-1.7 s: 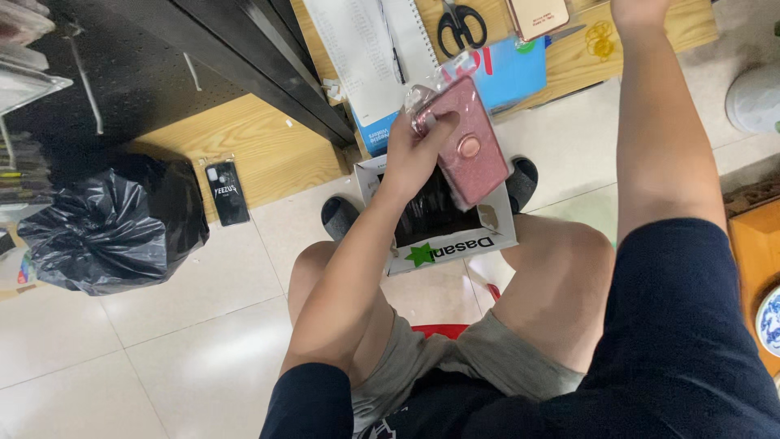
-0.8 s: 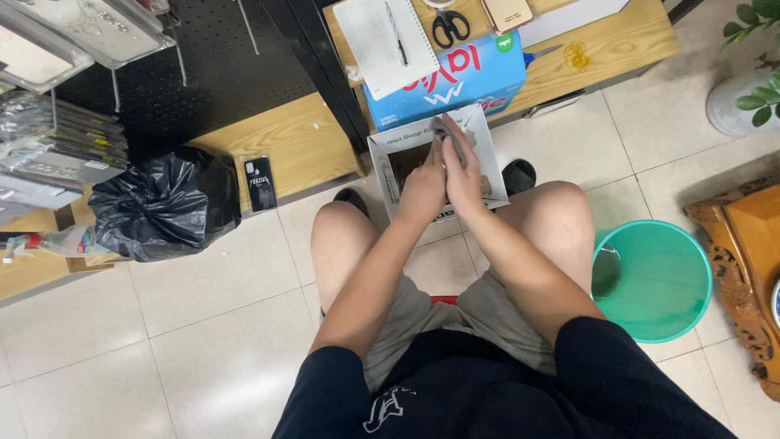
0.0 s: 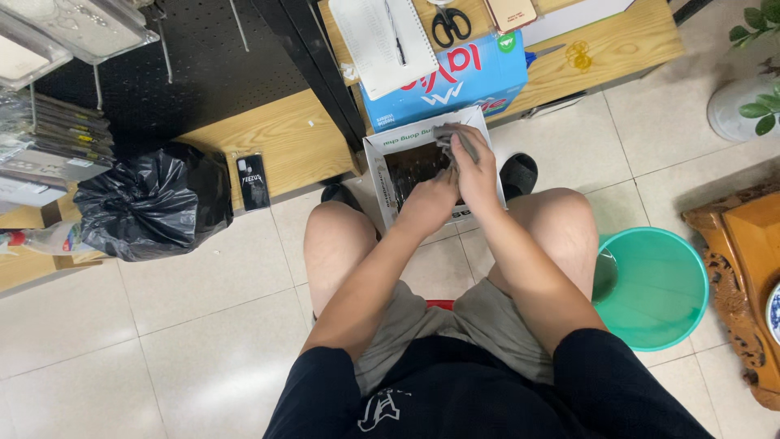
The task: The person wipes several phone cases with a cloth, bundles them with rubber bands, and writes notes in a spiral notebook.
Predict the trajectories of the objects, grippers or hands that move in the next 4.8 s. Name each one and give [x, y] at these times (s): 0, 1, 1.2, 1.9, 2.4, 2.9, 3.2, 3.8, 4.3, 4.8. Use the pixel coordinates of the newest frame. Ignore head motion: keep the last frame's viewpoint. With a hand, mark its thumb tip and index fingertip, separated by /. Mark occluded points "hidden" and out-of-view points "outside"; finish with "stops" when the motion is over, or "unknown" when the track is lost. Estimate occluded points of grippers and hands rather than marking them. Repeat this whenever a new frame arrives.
pink phone case with ring holder in clear wrap: [448, 159] [469, 153] [438, 163] [423, 148] [430, 152] [454, 152] [469, 152] [446, 167] [421, 151] [449, 165]
grey cloth: [462, 144] [483, 140] [475, 155] [447, 159] [455, 159] [445, 164] [489, 140] [456, 144] [487, 137] [465, 141]
left hand: [451, 191]/[457, 173] [454, 187]/[476, 153] [439, 159]/[422, 125] [437, 172]/[428, 114] [435, 168]/[437, 120] [449, 182]/[462, 150] [453, 190]/[480, 160] [441, 182]/[458, 149] [409, 134]/[404, 132] [410, 152]/[450, 138]
right hand: [455, 136]/[444, 132] [490, 121]/[483, 114] [473, 122]/[477, 113] [459, 143]/[446, 134] [469, 135]/[458, 134] [437, 153]/[427, 150] [487, 126]/[476, 136] [458, 138]/[443, 130] [517, 122]/[508, 103] [467, 146]/[466, 114]

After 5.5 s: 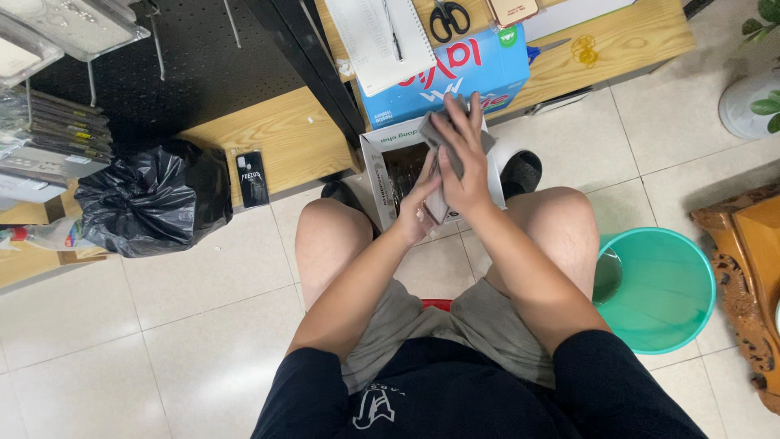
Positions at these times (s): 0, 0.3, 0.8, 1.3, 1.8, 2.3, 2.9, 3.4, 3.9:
pink phone case with ring holder in clear wrap: [435, 189] [450, 176] [418, 144] [419, 170] [439, 161] [415, 161] [393, 125] [440, 173] [401, 133]
grey cloth: [451, 143] [484, 116] [466, 134] [435, 140] [498, 113] [442, 123] [411, 189] [460, 116] [396, 171]
left hand: [431, 179]/[440, 143] [433, 205]/[460, 134] [390, 170]/[405, 101] [402, 158]/[426, 135] [401, 184]/[437, 120] [404, 179]/[422, 110] [368, 143]/[371, 96] [434, 165]/[447, 127] [364, 133]/[384, 117]
right hand: [441, 148]/[432, 114] [492, 111]/[483, 87] [469, 154]/[465, 115] [425, 160]/[418, 119] [525, 98]/[517, 86] [440, 147]/[438, 103] [421, 159]/[420, 153] [473, 122]/[471, 92] [401, 180]/[381, 153]

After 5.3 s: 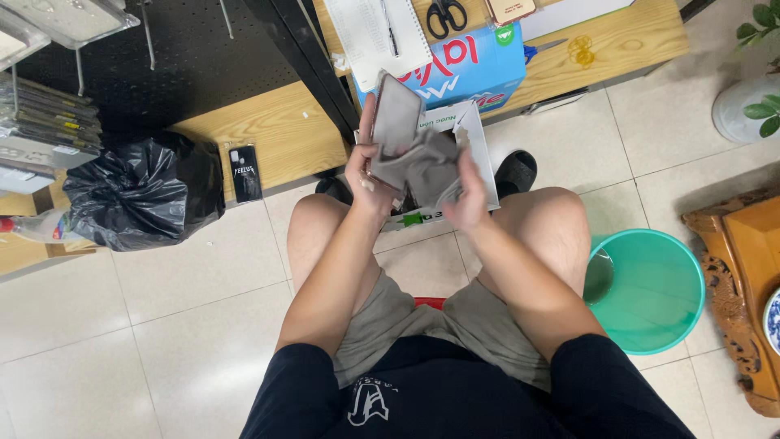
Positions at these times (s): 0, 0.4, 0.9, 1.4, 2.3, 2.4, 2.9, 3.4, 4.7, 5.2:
pink phone case with ring holder in clear wrap: [397, 124] [426, 160] [378, 119] [429, 138] [430, 169] [427, 172] [418, 173] [387, 153] [412, 149] [438, 182]
grey cloth: [422, 169] [448, 122] [391, 193] [471, 135] [466, 113] [464, 117] [454, 125] [424, 147] [439, 147] [462, 135]
left hand: [381, 148]/[368, 94] [416, 182]/[416, 104] [350, 158]/[340, 90] [412, 160]/[382, 95] [439, 140]/[424, 138] [440, 142]/[423, 139] [425, 144]/[410, 144] [386, 125]/[374, 128] [404, 136]/[414, 95] [426, 148]/[443, 116]
right hand: [464, 151]/[436, 135] [461, 133]/[458, 97] [412, 198]/[381, 170] [476, 115]/[467, 109] [479, 121]/[482, 108] [466, 132]/[465, 116] [443, 145]/[447, 124] [415, 164]/[417, 138] [451, 162]/[446, 148] [467, 138]/[463, 119]

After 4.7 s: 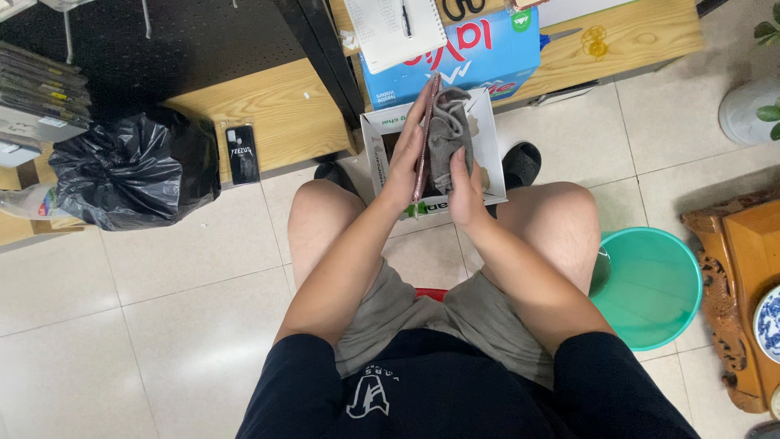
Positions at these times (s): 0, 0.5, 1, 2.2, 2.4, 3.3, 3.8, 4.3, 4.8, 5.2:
pink phone case with ring holder in clear wrap: [425, 138] [449, 174] [401, 111] [419, 128] [397, 112] [420, 151] [368, 116] [396, 127] [430, 169] [416, 167]
grey cloth: [450, 137] [475, 125] [414, 163] [418, 149] [406, 163] [436, 130] [395, 174] [476, 121] [478, 112] [447, 123]
left hand: [419, 124]/[430, 81] [439, 138]/[457, 105] [393, 106]/[387, 68] [373, 105]/[432, 94] [364, 106]/[384, 73] [425, 138]/[415, 89] [370, 124]/[349, 81] [377, 116]/[369, 83] [448, 131]/[446, 124] [417, 115]/[418, 121]
right hand: [462, 153]/[456, 138] [481, 129]/[476, 109] [419, 178]/[403, 150] [424, 162]/[421, 117] [418, 178]/[401, 147] [441, 147]/[443, 114] [402, 190]/[391, 151] [517, 120]/[500, 105] [479, 112]/[473, 96] [446, 143]/[440, 146]

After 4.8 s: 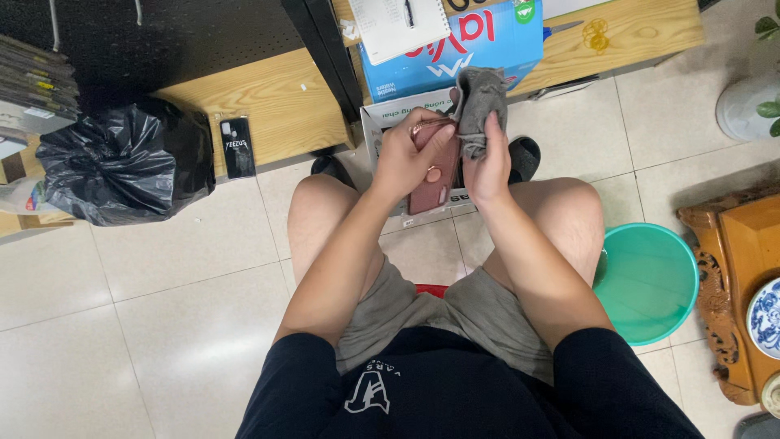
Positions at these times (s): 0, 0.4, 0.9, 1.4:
pink phone case with ring holder in clear wrap: [431, 166] [418, 163] [374, 135] [423, 107]
grey cloth: [480, 107] [448, 119] [420, 151] [441, 145]
left hand: [450, 126]/[448, 120] [419, 110]/[420, 116] [348, 82]/[354, 87] [414, 99]/[415, 62]
right hand: [482, 108]/[475, 91] [448, 139]/[441, 142] [423, 159]/[425, 181] [448, 150]/[440, 147]

